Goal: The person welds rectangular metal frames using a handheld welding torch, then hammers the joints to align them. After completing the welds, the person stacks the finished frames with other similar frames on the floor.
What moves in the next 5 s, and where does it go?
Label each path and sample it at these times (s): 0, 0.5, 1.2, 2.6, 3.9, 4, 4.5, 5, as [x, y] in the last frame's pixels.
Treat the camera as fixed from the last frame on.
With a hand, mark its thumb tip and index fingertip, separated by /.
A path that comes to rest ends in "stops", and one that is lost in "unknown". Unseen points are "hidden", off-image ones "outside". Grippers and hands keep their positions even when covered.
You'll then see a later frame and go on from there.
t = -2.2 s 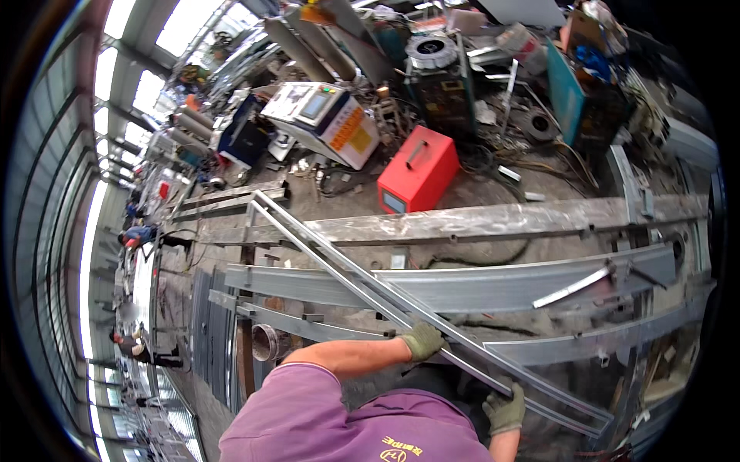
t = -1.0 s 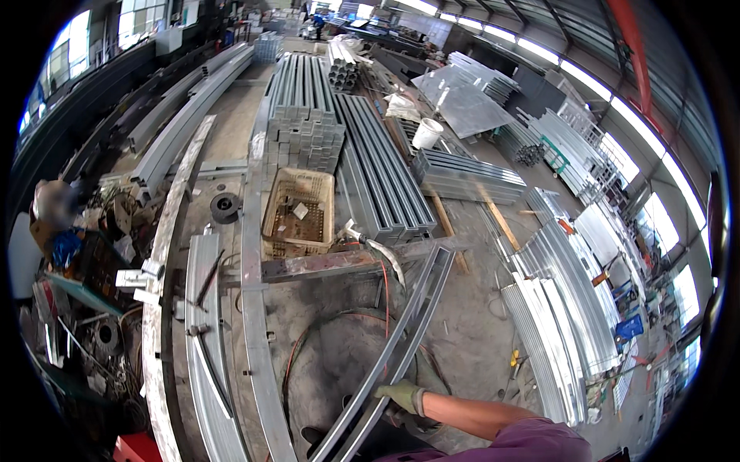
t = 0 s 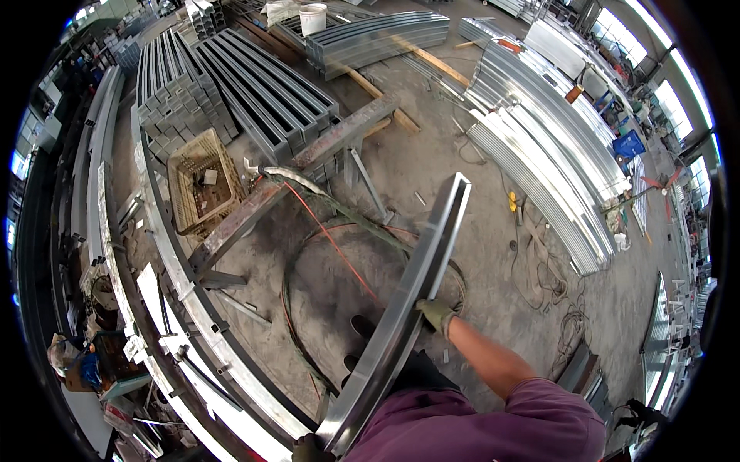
long narrow rectangular metal frame: [410, 306] [450, 341] [501, 247] [484, 114] [448, 74] [442, 68] [441, 45] [409, 50]
left hand: [330, 451]/[322, 444] [340, 452]/[326, 442] [426, 371]/[407, 359] [459, 153]/[446, 152] [424, 82]/[412, 80] [423, 70]/[412, 71] [414, 46]/[407, 49] [399, 50]/[396, 54]
right hand: [418, 303]/[417, 311] [463, 337]/[459, 344] [501, 247]/[497, 258] [468, 137]/[467, 146] [447, 85]/[445, 89] [443, 80]/[441, 85] [441, 51]/[441, 56] [431, 44]/[430, 47]

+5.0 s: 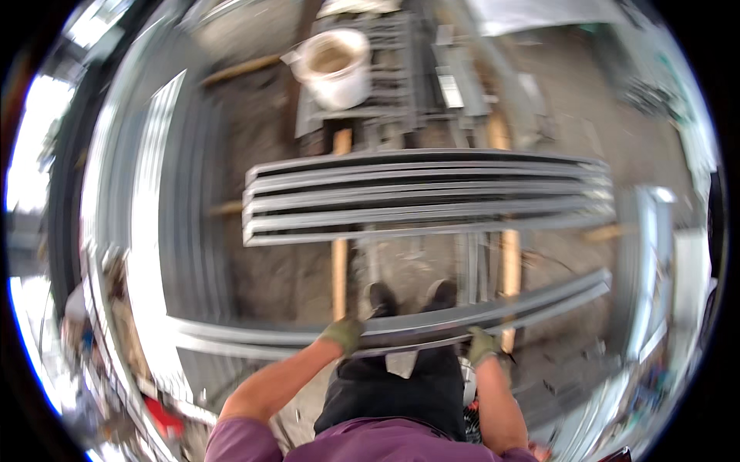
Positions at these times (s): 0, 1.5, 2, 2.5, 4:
long narrow rectangular metal frame: [399, 331] hidden [400, 254] [363, 259] [368, 292]
left hand: [362, 340]/[358, 334] [324, 349]/[321, 348] [372, 360]/[371, 360] [403, 308]/[405, 308] [411, 386]/[413, 383]
right hand: [471, 326]/[463, 330] [487, 253]/[482, 257] [445, 263]/[444, 265] [384, 273]/[390, 262] [418, 272]/[426, 265]

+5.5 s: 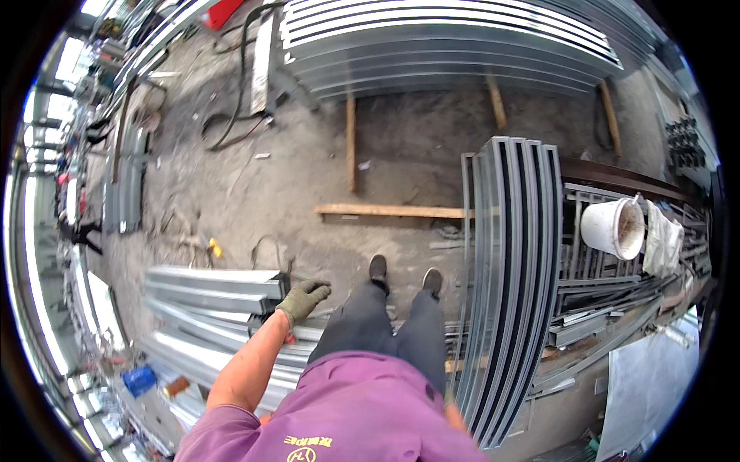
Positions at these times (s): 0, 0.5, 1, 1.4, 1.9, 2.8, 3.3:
long galvanized steel channel: [214, 288] [214, 288] [214, 288] [214, 288] [214, 288] [214, 288] [254, 296]
left hand: [328, 289]/[329, 286] [334, 401]/[337, 405] [276, 346]/[282, 345] [304, 361]/[310, 363] [317, 327]/[326, 330] [263, 321]/[277, 318] [289, 310]/[298, 305]
right hand: [434, 380]/[430, 382] [512, 243]/[511, 246] [391, 257]/[400, 259] [340, 204]/[348, 207] [336, 169]/[341, 172] [231, 163]/[234, 162] [216, 176]/[219, 171]

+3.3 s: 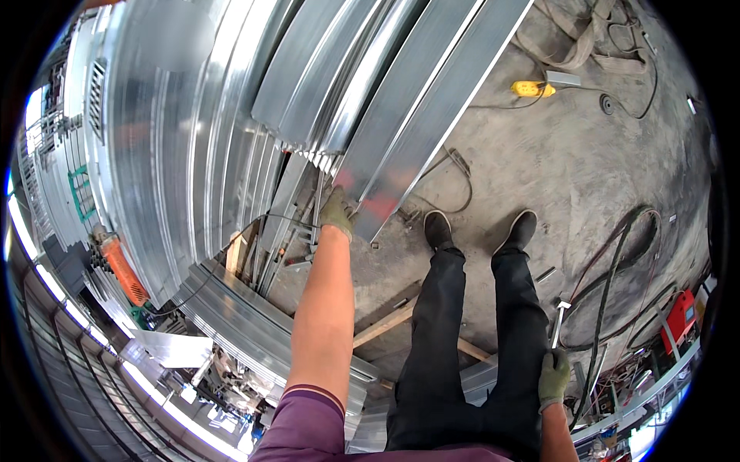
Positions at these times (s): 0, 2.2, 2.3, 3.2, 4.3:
long galvanized steel channel: [413, 83] [595, 81] [593, 77] [635, 75] [643, 158]
left hand: [338, 185]/[343, 190] [512, 333]/[520, 328] [512, 330]/[520, 325] [666, 99]/[654, 114] [647, 39]/[632, 62]
right hand: [550, 354]/[551, 353] [606, 247]/[590, 253] [611, 250]/[595, 255] [648, 302]/[636, 292] [690, 288]/[657, 293]

